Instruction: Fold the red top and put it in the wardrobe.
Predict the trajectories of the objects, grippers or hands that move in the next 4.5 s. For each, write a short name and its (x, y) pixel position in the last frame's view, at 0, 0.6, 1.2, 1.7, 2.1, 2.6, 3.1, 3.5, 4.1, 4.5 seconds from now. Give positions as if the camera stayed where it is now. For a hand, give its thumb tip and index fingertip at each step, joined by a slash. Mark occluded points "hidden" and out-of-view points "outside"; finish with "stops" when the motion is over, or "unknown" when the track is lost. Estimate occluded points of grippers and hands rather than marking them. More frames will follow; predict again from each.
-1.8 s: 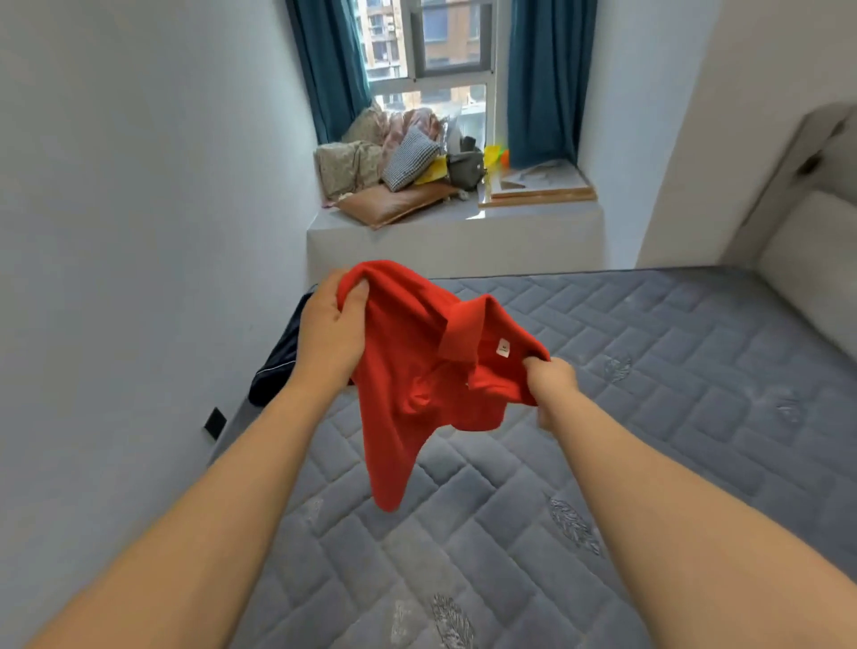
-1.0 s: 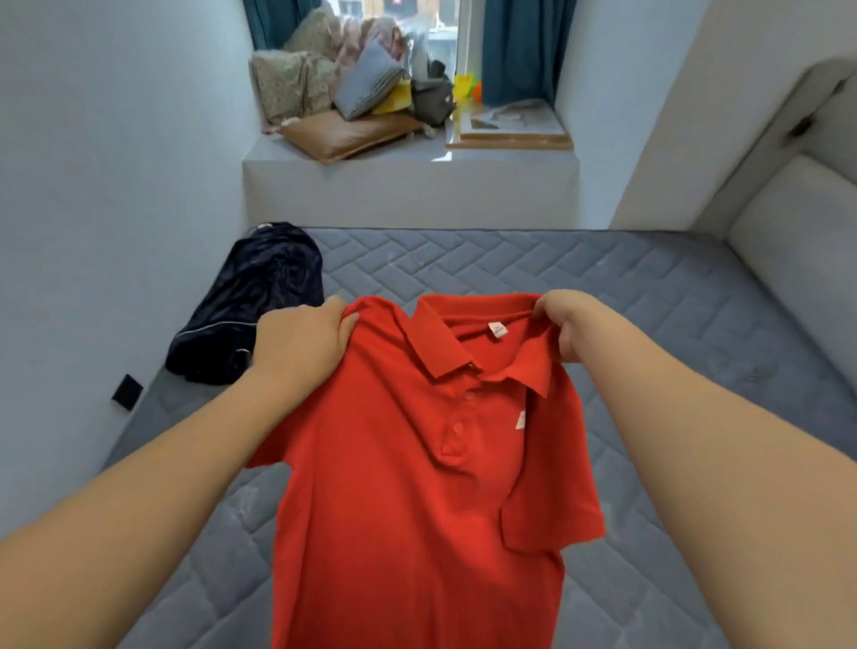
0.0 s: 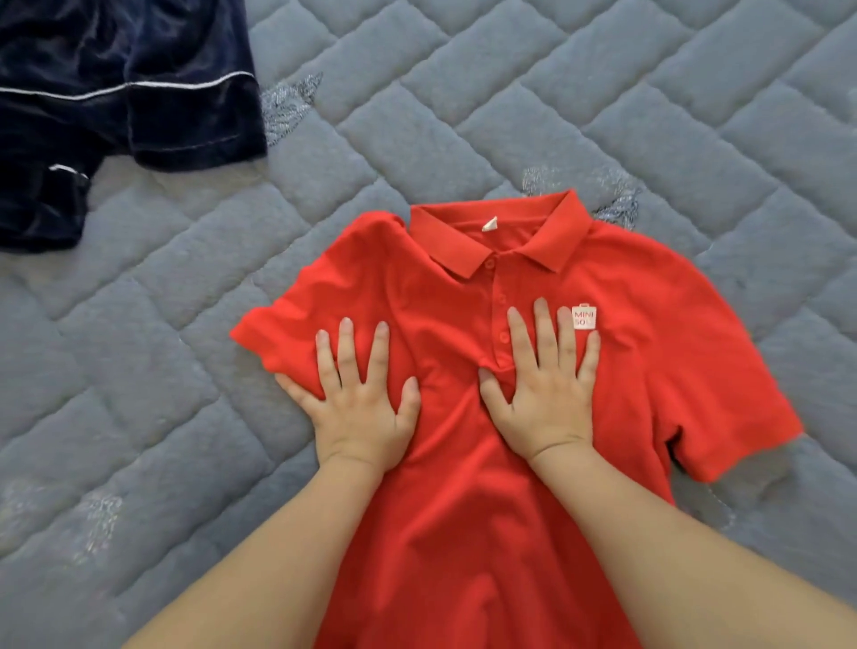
red polo shirt: (469, 462) (506, 539) (498, 645) (512, 574) (502, 501) (497, 441) (496, 481) (447, 511) (414, 504) (426, 509)
left hand: (410, 380)/(379, 327) (347, 584)/(308, 576) outside (573, 575)/(518, 399) (440, 355)/(431, 268) (442, 278)/(457, 231) (430, 300)/(440, 284) (347, 376)/(340, 322) (227, 357)/(201, 374) (225, 378)/(226, 388)
right hand: (485, 371)/(515, 313) (641, 622)/(692, 608) outside (739, 423)/(743, 415) (568, 328)/(617, 272) (549, 283)/(580, 227) (573, 323)/(576, 307) (429, 370)/(433, 319) (428, 362)/(441, 317) (426, 363)/(439, 318)

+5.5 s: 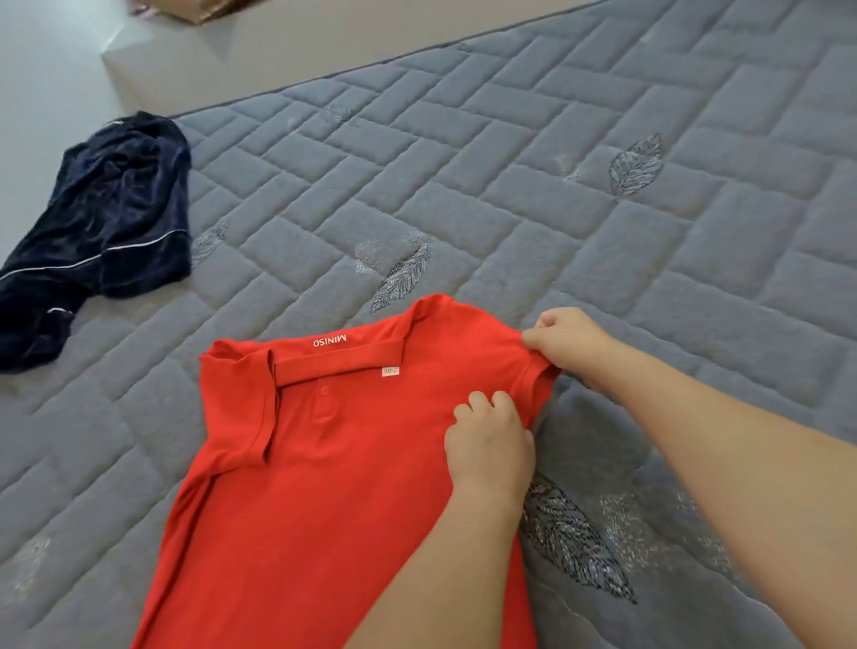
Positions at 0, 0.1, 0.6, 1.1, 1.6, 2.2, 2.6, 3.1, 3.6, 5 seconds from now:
red polo shirt: (348, 495) (345, 494) (297, 524) (363, 558) (292, 619) (307, 543) (352, 428) (347, 424) (354, 427) (287, 383)
left hand: (520, 424)/(501, 410) (494, 410)/(493, 418) (364, 450)/(384, 452) outside outside (89, 496)/(89, 500) (194, 368)/(182, 370) (248, 369)/(213, 373) (247, 366)/(215, 372) (167, 516)/(137, 531)
right hand: (524, 341)/(537, 344) (520, 334)/(532, 329) (397, 425)/(412, 379) outside/(265, 574) outside (480, 493)/(489, 481) (439, 298)/(449, 290) (440, 323)/(454, 324) (441, 318)/(454, 316) (228, 380)/(251, 338)

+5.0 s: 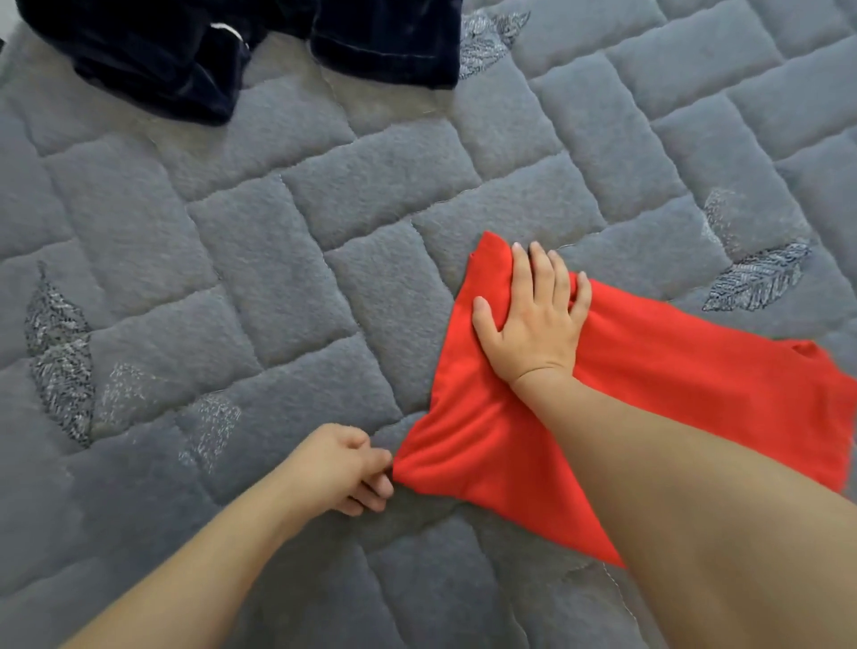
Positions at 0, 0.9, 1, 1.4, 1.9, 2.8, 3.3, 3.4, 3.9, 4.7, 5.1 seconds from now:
red polo shirt: (623, 381) hidden hidden outside outside (623, 504) (616, 489) (623, 490) (646, 491) (638, 512) (648, 511)

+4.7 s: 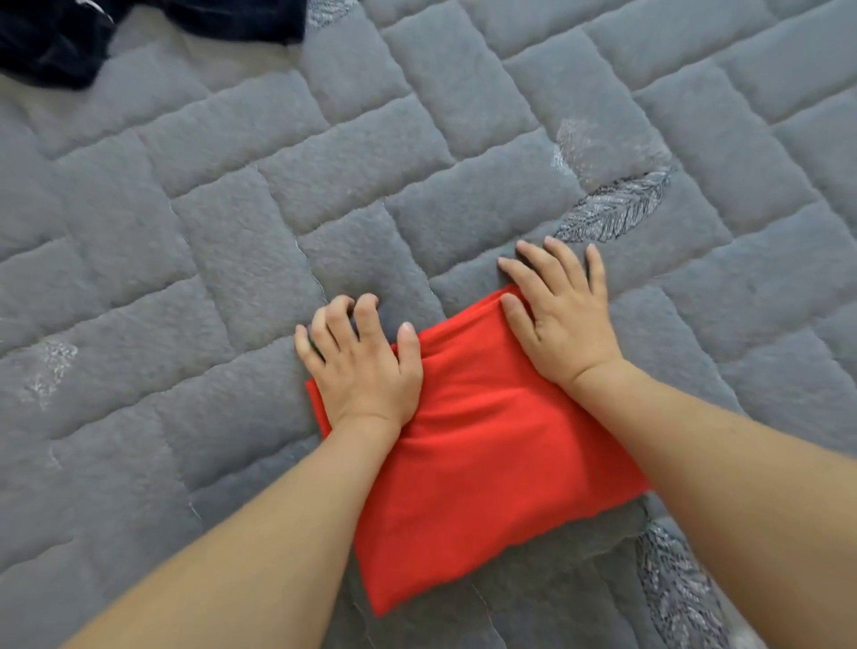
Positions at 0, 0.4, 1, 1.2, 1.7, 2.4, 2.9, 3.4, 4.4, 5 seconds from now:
red polo shirt: (482, 455) (482, 461) (480, 453) (530, 539) hidden hidden hidden hidden hidden hidden
left hand: (404, 328)/(367, 306) (410, 335)/(370, 311) (432, 387)/(407, 387) (569, 620)/(486, 602) unknown
right hand: (508, 294)/(508, 262) (504, 295)/(505, 261) (520, 398)/(556, 361) (720, 597)/(717, 524) unknown

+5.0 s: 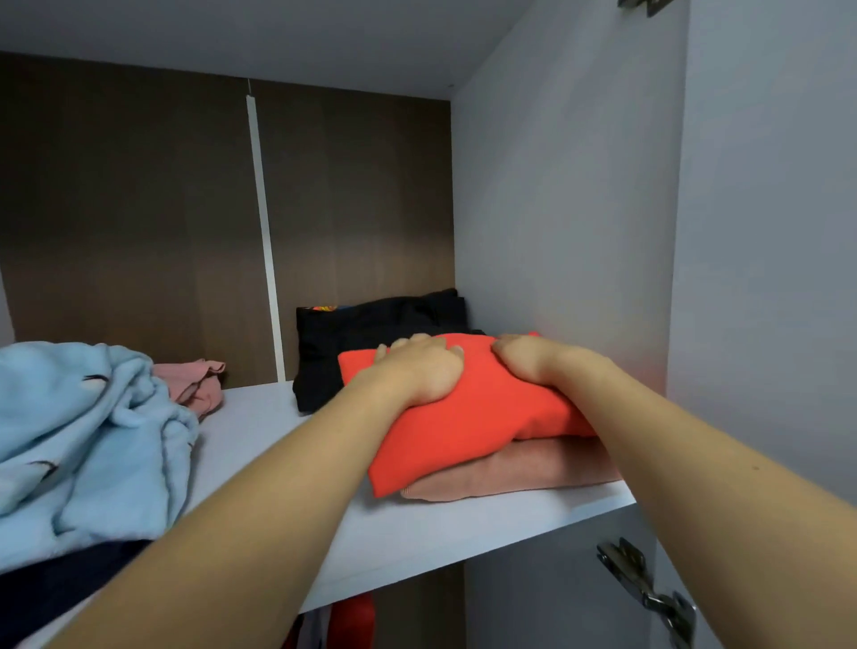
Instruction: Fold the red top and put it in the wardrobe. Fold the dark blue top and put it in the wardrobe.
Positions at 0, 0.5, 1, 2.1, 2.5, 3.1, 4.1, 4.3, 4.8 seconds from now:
red polo shirt: (475, 401) (467, 408) (508, 399) (508, 399) hidden hidden hidden hidden hidden
left hand: (452, 346)/(438, 338) (449, 354)/(436, 346) (456, 323)/(430, 287) unknown
right hand: (497, 341)/(494, 344) (494, 347)/(494, 350) (550, 331)/(543, 295) unknown

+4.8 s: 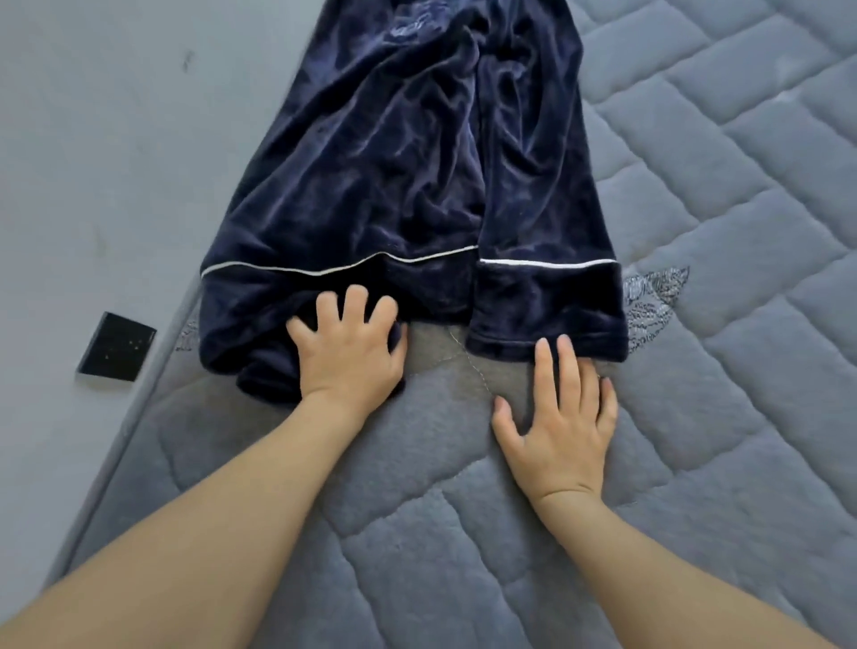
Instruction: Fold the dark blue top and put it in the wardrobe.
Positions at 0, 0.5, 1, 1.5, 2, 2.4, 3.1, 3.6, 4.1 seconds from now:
left hand: (393, 325)/(371, 314) (409, 534)/(386, 546) outside outside outside outside unknown
right hand: (505, 398)/(547, 342) (540, 388)/(546, 366) outside outside outside outside unknown

